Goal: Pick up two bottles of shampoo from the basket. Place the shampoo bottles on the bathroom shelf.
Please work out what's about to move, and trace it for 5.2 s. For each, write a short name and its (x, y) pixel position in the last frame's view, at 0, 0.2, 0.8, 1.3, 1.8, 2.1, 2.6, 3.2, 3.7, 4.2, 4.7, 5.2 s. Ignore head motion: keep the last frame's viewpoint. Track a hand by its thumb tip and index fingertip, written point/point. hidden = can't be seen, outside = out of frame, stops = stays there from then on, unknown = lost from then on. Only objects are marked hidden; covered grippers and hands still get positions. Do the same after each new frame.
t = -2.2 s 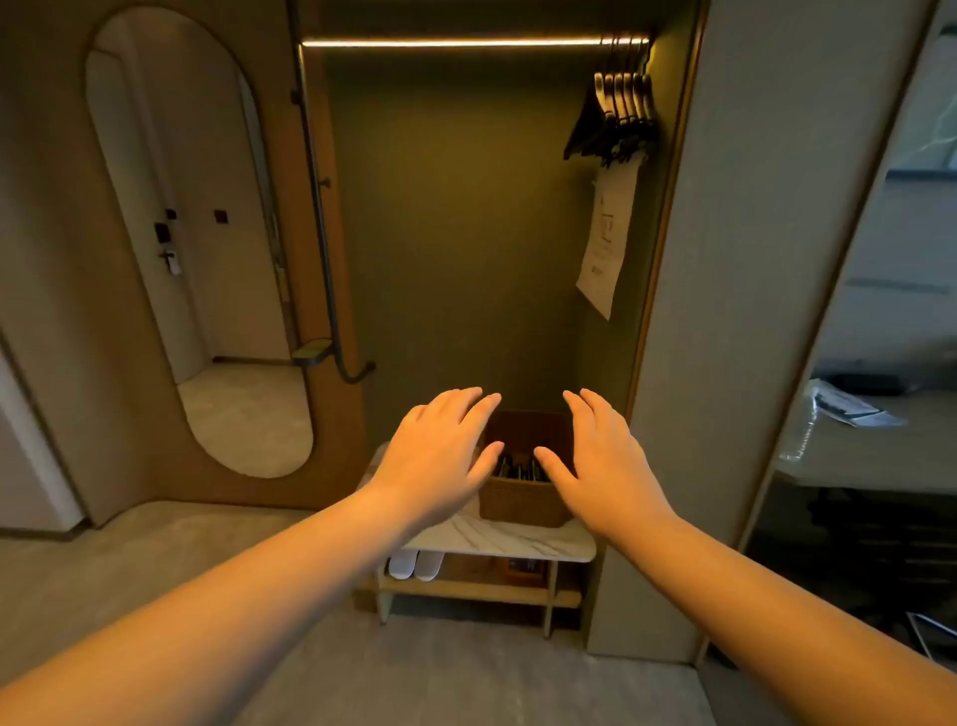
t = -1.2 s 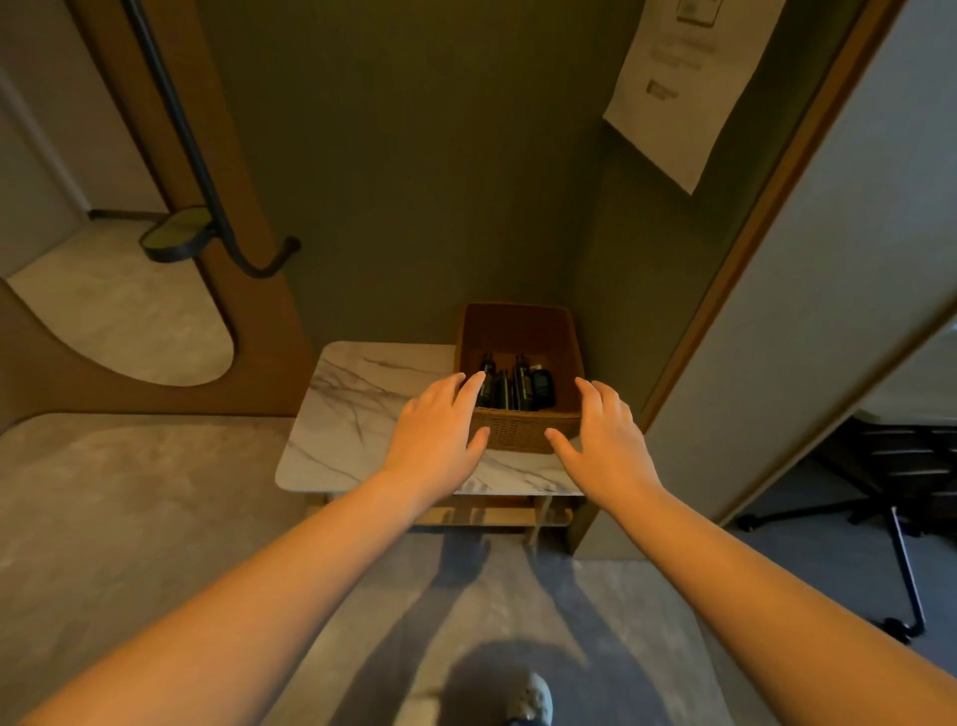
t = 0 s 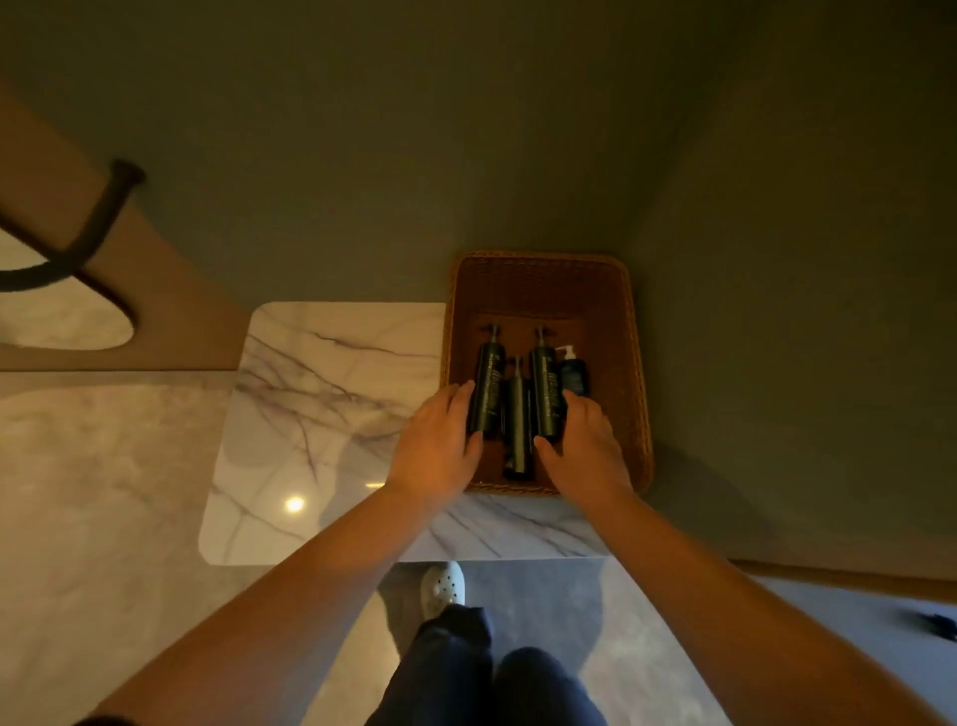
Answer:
green shampoo pump bottle: (489, 386) (489, 386) (489, 386) (489, 386) (490, 392) (490, 404) (488, 407) (494, 398) (490, 354) (425, 341) (537, 528) outside
green shampoo pump bottle: (517, 422) (517, 422) (517, 422) (517, 422) (519, 403) (518, 405) (518, 409) (526, 406) (539, 355) (519, 383) (581, 682) hidden
left hand: (480, 428)/(469, 377) (489, 412)/(483, 368) (501, 392)/(490, 360) (496, 406)/(484, 372) (496, 424)/(476, 386) (499, 434)/(472, 398) (501, 437)/(468, 401) (510, 433)/(477, 388) (513, 402)/(475, 333) (427, 434)/(401, 297) (480, 665)/(524, 502) unknown
right hand: (537, 433)/(569, 388) (531, 422)/(559, 384) (524, 412)/(541, 385) (510, 421)/(526, 393) (509, 428)/(527, 396) (508, 437)/(530, 403) (503, 434)/(532, 401) (511, 427)/(541, 401) (521, 388)/(555, 340) (491, 423)/(563, 365) (505, 699)/(646, 658) unknown

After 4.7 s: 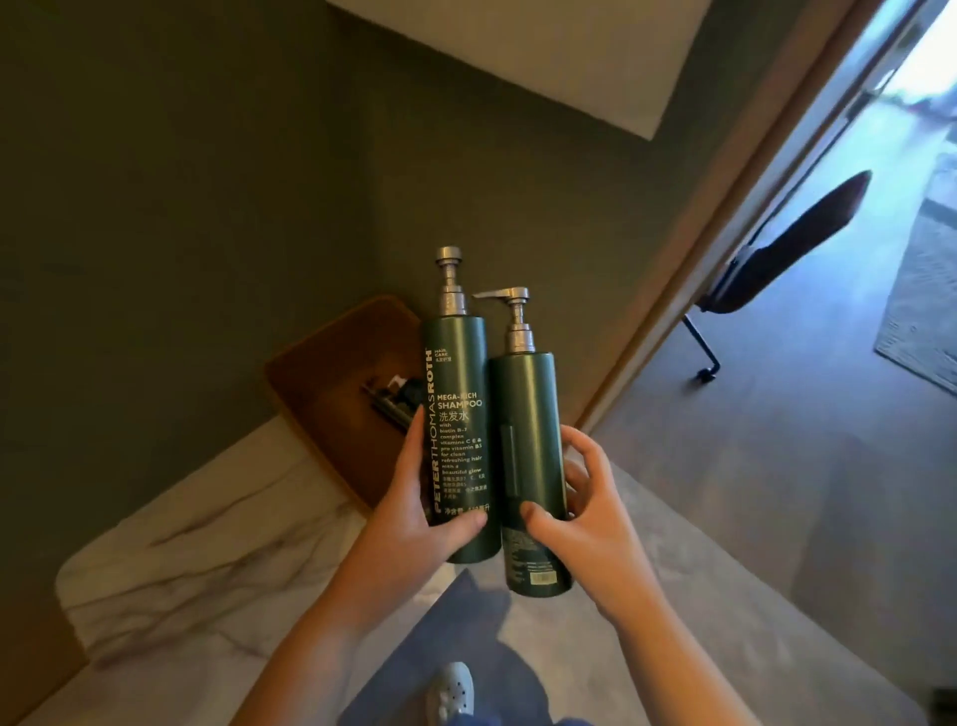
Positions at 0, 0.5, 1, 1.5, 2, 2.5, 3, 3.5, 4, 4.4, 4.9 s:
green shampoo pump bottle: (458, 427) outside hidden hidden hidden hidden hidden hidden hidden hidden hidden
green shampoo pump bottle: (529, 460) outside hidden hidden hidden hidden hidden hidden hidden hidden hidden
left hand: (487, 512)/(437, 403) outside unknown
right hand: (511, 514)/(546, 429) outside unknown

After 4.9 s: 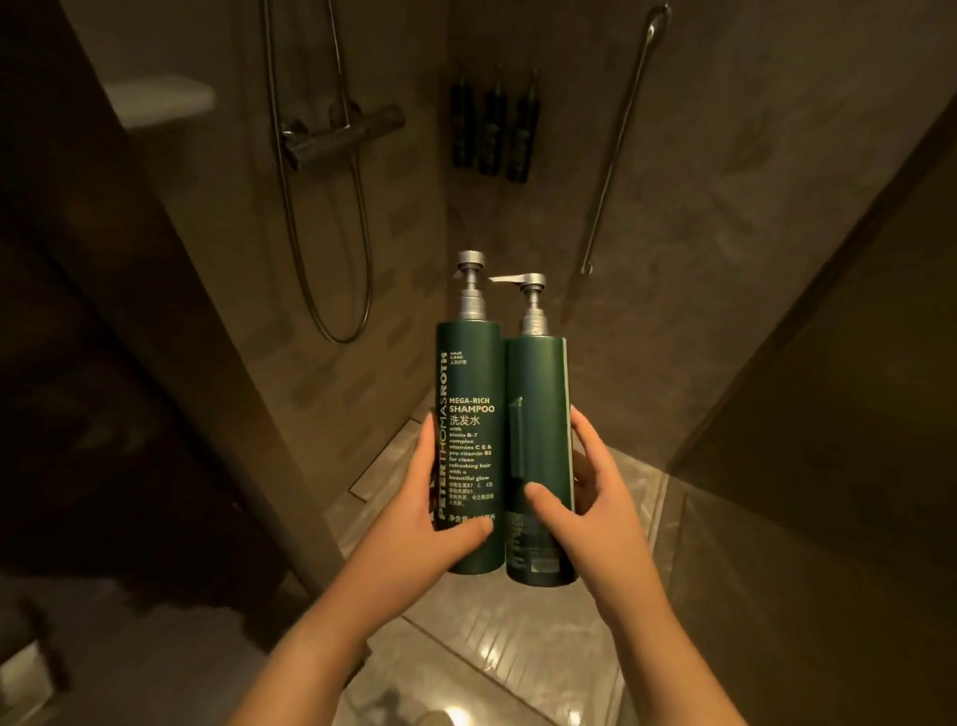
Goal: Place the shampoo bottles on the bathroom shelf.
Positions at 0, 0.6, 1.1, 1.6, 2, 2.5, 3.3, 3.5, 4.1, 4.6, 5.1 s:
green shampoo pump bottle: (471, 434) (468, 223) (362, 124) (205, 36) outside outside outside outside outside outside outside
green shampoo pump bottle: (538, 448) (506, 247) (392, 145) (255, 59) outside outside outside outside outside outside outside
left hand: (499, 516)/(441, 397) (480, 310)/(426, 240) (387, 220)/(300, 162) (247, 146)/(130, 63) (174, 64)/outside (105, 40)/outside (79, 59)/outside (89, 58)/outside (75, 110)/(17, 29) (69, 95)/outside (74, 103)/outside
right hand: (524, 486)/(564, 404) (496, 296)/(509, 236) (390, 203)/(385, 135) (262, 130)/(253, 42) (194, 53)/outside (145, 34)/outside (104, 33)/outside (125, 51)/outside (143, 79)/(106, 27) (112, 81)/(60, 12) (103, 84)/(44, 11)

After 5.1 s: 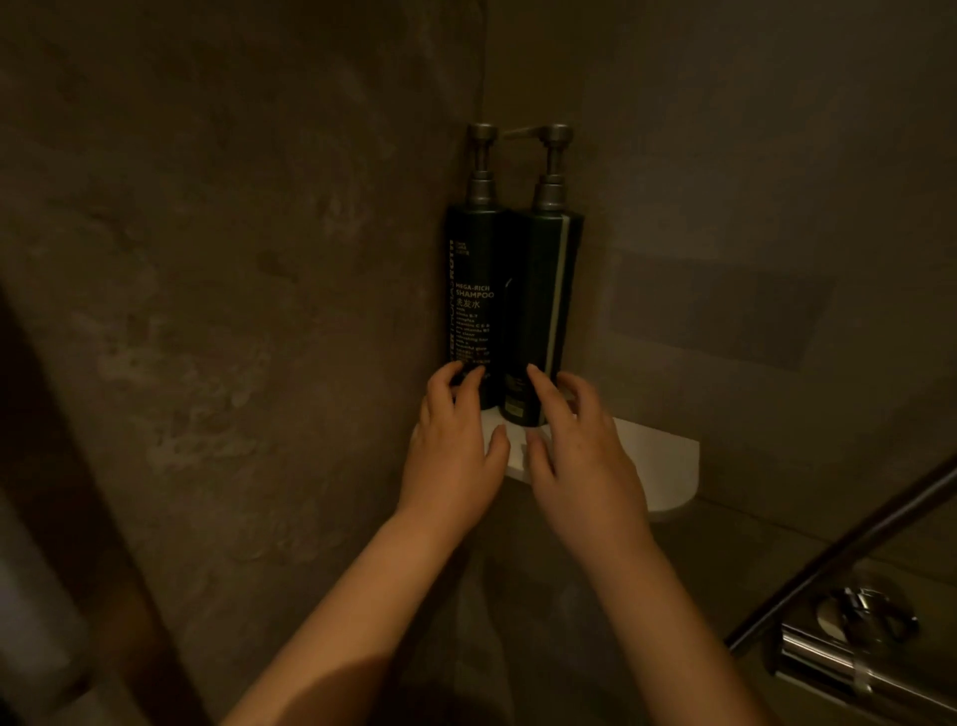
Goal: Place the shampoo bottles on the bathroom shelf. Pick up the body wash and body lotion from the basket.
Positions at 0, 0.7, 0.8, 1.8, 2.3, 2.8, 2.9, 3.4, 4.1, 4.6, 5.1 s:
left hand: (503, 422)/(477, 360) (461, 508)/(444, 434) (432, 542)/(420, 464) unknown
right hand: (529, 427)/(533, 357) (497, 495)/(492, 445) (476, 516)/(470, 462) outside outside outside outside outside outside outside outside

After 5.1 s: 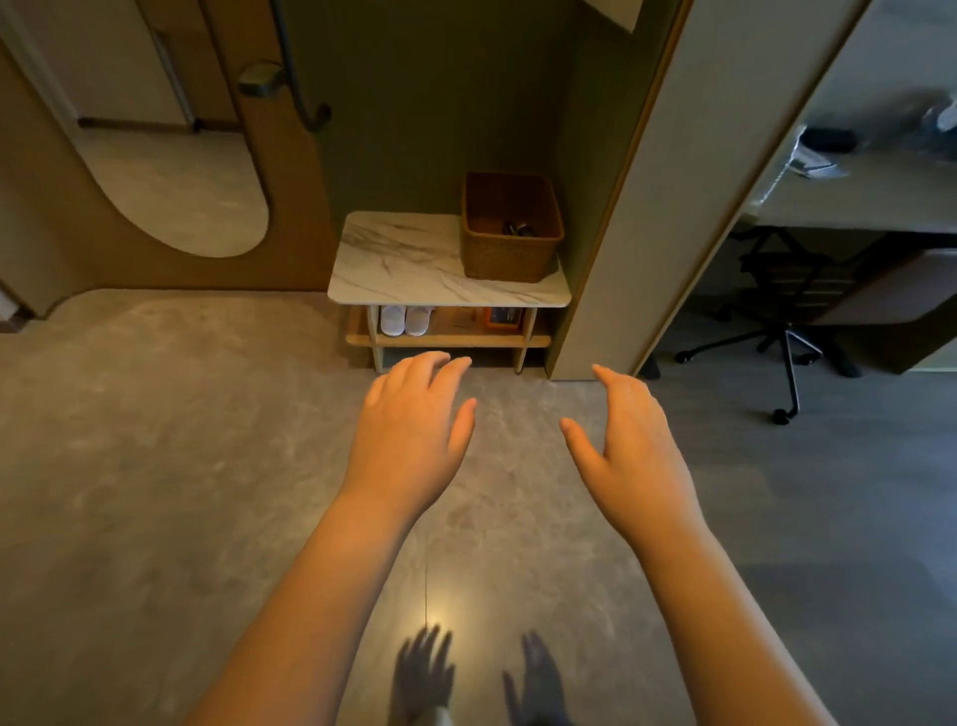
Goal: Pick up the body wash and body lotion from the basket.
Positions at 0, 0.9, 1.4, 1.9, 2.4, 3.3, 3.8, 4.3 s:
left hand: (468, 399)/(462, 358) (540, 190)/(533, 172) (493, 135)/(487, 122) (492, 135)/(491, 129) (506, 148)/(505, 141) (510, 216)/(505, 208) (518, 237)/(513, 227) (519, 241)/(513, 219)
right hand: (560, 416)/(591, 357) (585, 189)/(597, 165) (533, 149)/(542, 132) (527, 146)/(537, 133) (531, 152)/(539, 141) (525, 222)/(529, 215) (528, 237)/(528, 226) (525, 238)/(528, 227)

